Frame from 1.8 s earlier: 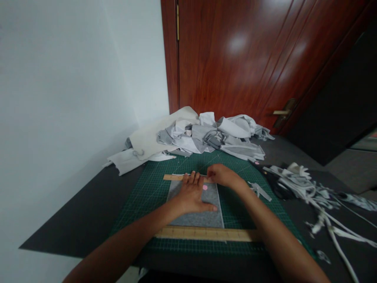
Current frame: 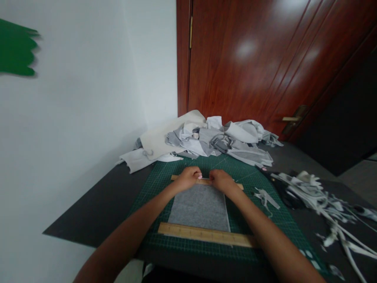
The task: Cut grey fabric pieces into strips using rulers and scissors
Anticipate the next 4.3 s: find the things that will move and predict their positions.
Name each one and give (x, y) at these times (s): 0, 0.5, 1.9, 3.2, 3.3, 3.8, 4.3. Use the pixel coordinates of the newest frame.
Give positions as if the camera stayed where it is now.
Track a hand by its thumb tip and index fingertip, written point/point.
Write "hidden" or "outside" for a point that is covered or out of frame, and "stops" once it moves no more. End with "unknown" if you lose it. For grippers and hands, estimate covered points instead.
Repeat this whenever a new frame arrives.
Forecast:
right hand: (212, 179)/(210, 180) (212, 181)/(208, 184) (195, 201)/(200, 183) (195, 201)/(200, 183) (195, 201)/(200, 183) (195, 201)/(197, 181) (195, 202)/(199, 184)

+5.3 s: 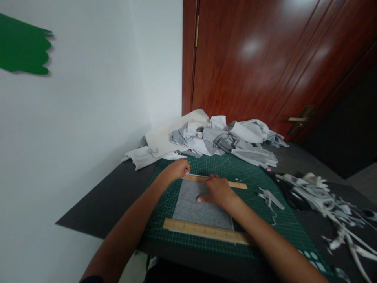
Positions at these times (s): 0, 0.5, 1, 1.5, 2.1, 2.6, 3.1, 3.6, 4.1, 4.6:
small pink chalk: (187, 173) (184, 172) (202, 173) (202, 176) (206, 174) stops
left hand: (186, 174)/(188, 176) (181, 172)/(183, 174) (204, 172)/(203, 172) (206, 176)/(202, 175) (205, 176)/(202, 175) (200, 178)/(204, 178) (200, 177)/(204, 178) stops
right hand: (199, 200)/(207, 187) (199, 200)/(207, 187) (199, 201)/(201, 180) (203, 179)/(207, 180) (206, 175)/(203, 177) (209, 176)/(207, 179) (208, 176)/(205, 179) (208, 175)/(205, 179) (207, 175)/(204, 178) (207, 174)/(204, 175)

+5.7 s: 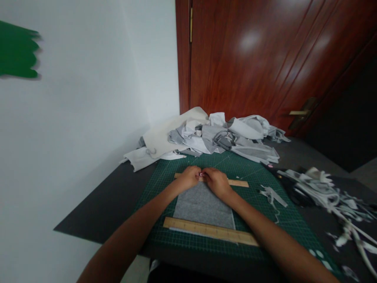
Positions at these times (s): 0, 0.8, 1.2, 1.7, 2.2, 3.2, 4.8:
grey fabric piece: (204, 203) (204, 203) (204, 203) (204, 203) (204, 203) (204, 203) (202, 195)
narrow wooden ruler: (210, 179) (210, 179) (210, 179) (209, 180) (210, 180) (209, 179) (216, 162)
small pink chalk: (202, 174) (203, 174) (204, 174) hidden hidden hidden (240, 174)
right hand: (206, 174)/(202, 176) (207, 176)/(202, 176) (209, 175)/(204, 176) (212, 176)/(210, 177) (220, 176)/(219, 177) (233, 187)/(230, 180) unknown

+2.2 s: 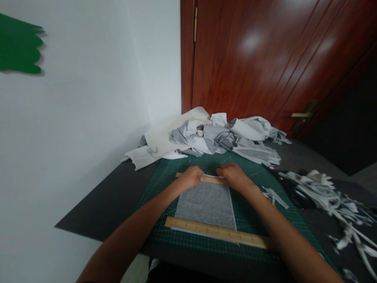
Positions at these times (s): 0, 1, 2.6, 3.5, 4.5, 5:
grey fabric piece: (206, 203) (206, 203) (204, 195) (195, 190) (199, 186) (196, 186)
narrow wooden ruler: (211, 180) (211, 179) (218, 162) stops
wide wooden ruler: (216, 232) (216, 232) (216, 232) (212, 207) (240, 165) (241, 167)
left hand: (200, 178)/(202, 177) (200, 177)/(202, 181) (202, 174)/(200, 177) (195, 172)/(194, 171) (197, 185)/(191, 182) (196, 179)/(191, 182)
right hand: (221, 176)/(220, 178) (234, 188)/(231, 181) unknown

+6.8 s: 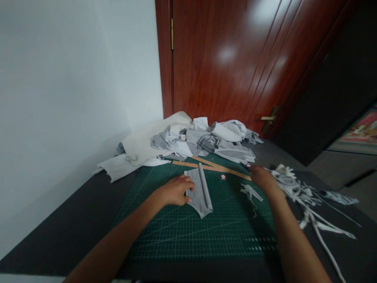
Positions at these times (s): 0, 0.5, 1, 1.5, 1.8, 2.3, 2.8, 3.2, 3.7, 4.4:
grey fabric piece: (199, 191) (196, 191) (195, 191) (194, 192) (193, 194) (191, 193) (192, 194) (195, 193) (190, 205) (191, 215)
black scissors: hidden (264, 180) (258, 181) (245, 179) (235, 177) (208, 199) (210, 201) (212, 204) (206, 212) outside
left hand: (189, 202)/(193, 194) (189, 202)/(199, 187) (190, 208)/(197, 188) (187, 210)/(196, 188) (187, 211)/(196, 189) (187, 210)/(191, 190) (189, 209)/(190, 199) (190, 213)/(198, 216) (191, 254)/(198, 233) (195, 245)/(197, 246)
right hand: (253, 174)/(248, 171) (265, 186)/(261, 177) (255, 186)/(257, 180) (241, 169)/(245, 175) (234, 181)/(231, 174) (211, 204)/(208, 206) (207, 203)/(203, 198) (205, 203)/(203, 199) (214, 207)/(204, 201) outside

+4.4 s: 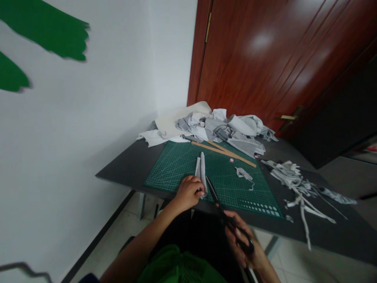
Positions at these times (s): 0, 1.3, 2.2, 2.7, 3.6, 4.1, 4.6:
black scissors: (223, 212) (220, 230) (218, 236) (217, 235) (218, 236) (218, 232) (217, 231)
left hand: (202, 192)/(203, 193) (198, 203)/(200, 198) (193, 208)/(202, 201) (192, 207)/(202, 201) (194, 209)/(202, 201) (194, 207)/(201, 195) (196, 205)/(199, 198)
right hand: (235, 229)/(224, 215) (228, 247)/(221, 235) (227, 256)/(221, 243) (224, 252)/(219, 241) (224, 256)/(221, 242) (224, 245)/(220, 236) (223, 246)/(220, 237)

